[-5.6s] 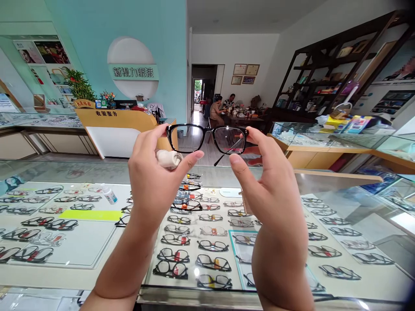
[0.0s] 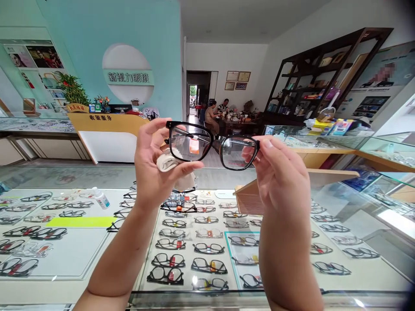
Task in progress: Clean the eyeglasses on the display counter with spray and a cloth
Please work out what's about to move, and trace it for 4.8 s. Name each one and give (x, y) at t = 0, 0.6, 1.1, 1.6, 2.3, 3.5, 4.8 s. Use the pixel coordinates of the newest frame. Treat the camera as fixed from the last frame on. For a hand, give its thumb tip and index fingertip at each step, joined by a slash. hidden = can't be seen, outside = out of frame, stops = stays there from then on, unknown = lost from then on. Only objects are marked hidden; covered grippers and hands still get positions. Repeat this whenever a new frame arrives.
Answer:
black thick-rimmed eyeglasses: (214, 146) (218, 168) (218, 169) (217, 145) (199, 167) (183, 222) (187, 222)
black eyeglasses with orange tag: (180, 207) (180, 207) (180, 207) (180, 207) (180, 207) (180, 207) (189, 193)
cream cleaning cloth: (172, 168) (178, 171) (179, 174) (188, 170) (175, 176) hidden (173, 206)
left hand: (207, 174)/(174, 121) (208, 186)/(197, 130) (204, 186)/(197, 131) (212, 160)/(207, 159) (193, 167)/(188, 169) (176, 221)/(176, 222) (189, 194)/(182, 196)
right hand: (262, 139)/(248, 145) (226, 158)/(220, 159) (215, 166)/(210, 174) (216, 152)/(209, 154) (219, 171)/(221, 179) (210, 194)/(213, 197) (204, 196)/(206, 197)

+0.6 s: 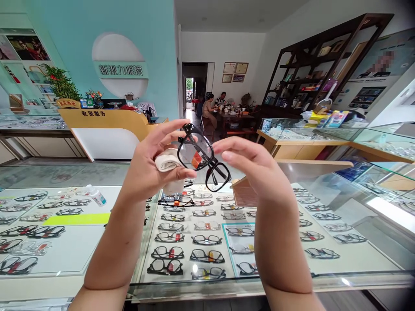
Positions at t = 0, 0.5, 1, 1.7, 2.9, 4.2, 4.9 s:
black thick-rimmed eyeglasses: (204, 158) (206, 160) (206, 135) (190, 160) (180, 216) stops
black eyeglasses with orange tag: (176, 202) (176, 202) (176, 202) (176, 202) (176, 202) (185, 187) (191, 190)
cream cleaning cloth: (170, 166) (171, 169) (181, 164) (169, 171) hidden (170, 201) (176, 205)
left hand: (201, 180)/(189, 122) (198, 180)/(190, 123) (206, 153)/(201, 152) (188, 161)/(183, 163) (174, 216)/(174, 216) (185, 188)/(179, 191) (192, 194)/(184, 193)
right hand: (220, 151)/(215, 152) (208, 159)/(204, 168) (210, 145)/(203, 148) (213, 164)/(216, 172) (207, 188)/(210, 191) (201, 190)/(203, 191) (198, 198)/(201, 190)

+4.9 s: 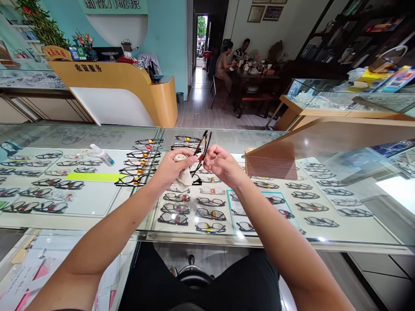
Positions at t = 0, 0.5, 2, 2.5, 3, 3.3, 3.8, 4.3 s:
black eyeglasses with orange tag: (202, 155) (202, 154) (199, 157) (202, 156) (196, 149) (196, 148) (205, 152) (210, 148)
cream cleaning cloth: (184, 169) (185, 166) (185, 166) (187, 167) (183, 166) (182, 166) (184, 168) (148, 155)
left hand: (202, 159)/(192, 159) (203, 158)/(193, 161) (200, 156)/(191, 161) (202, 159)/(195, 161) (194, 153)/(190, 156) (194, 152)/(189, 155) (202, 160)/(196, 162) (156, 142)/(152, 142)
right hand: (208, 163)/(212, 156) (203, 164)/(210, 158) (205, 154)/(212, 147) (208, 157)/(211, 138) (211, 161)/(207, 146) (206, 165)/(204, 150) (188, 170)/(190, 167) (196, 162)/(194, 155)

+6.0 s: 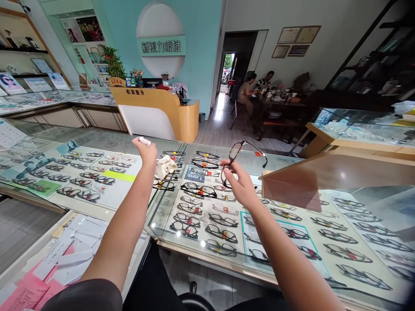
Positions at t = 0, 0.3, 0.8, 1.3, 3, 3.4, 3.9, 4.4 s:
black eyeglasses with orange tag: (235, 161) (236, 161) (230, 163) (226, 166) stops
small spray bottle: hidden (189, 150) (202, 164) (199, 165) hidden (136, 151) (137, 153) (139, 155)
right hand: (225, 168)/(220, 164) (226, 166)/(221, 164) (227, 166)/(218, 167) (224, 167)/(214, 173) (231, 163)/(219, 166) stops

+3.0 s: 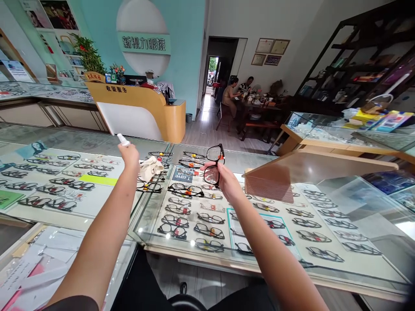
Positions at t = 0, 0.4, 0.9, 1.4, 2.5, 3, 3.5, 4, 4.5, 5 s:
cream cleaning cloth: (150, 168) (150, 168) (150, 168) (154, 167) (196, 178) (202, 179) stops
right hand: (217, 162)/(205, 166) (216, 162)/(206, 165) (215, 163)/(205, 167) (214, 164)/(204, 167) (225, 159)/(212, 164) (213, 166)/(202, 170) stops

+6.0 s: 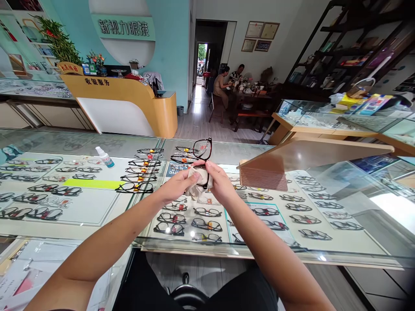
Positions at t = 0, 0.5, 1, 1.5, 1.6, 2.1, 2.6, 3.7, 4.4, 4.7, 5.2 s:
left hand: (204, 174)/(198, 182) (208, 183)/(200, 179) (201, 170)/(196, 180) (207, 180)/(201, 175) (207, 182)/(202, 174) (199, 168)/(198, 175) (207, 180)/(203, 173) (204, 176)/(206, 175) (204, 175)/(206, 171) (207, 186)/(206, 168) (200, 170)/(199, 173)

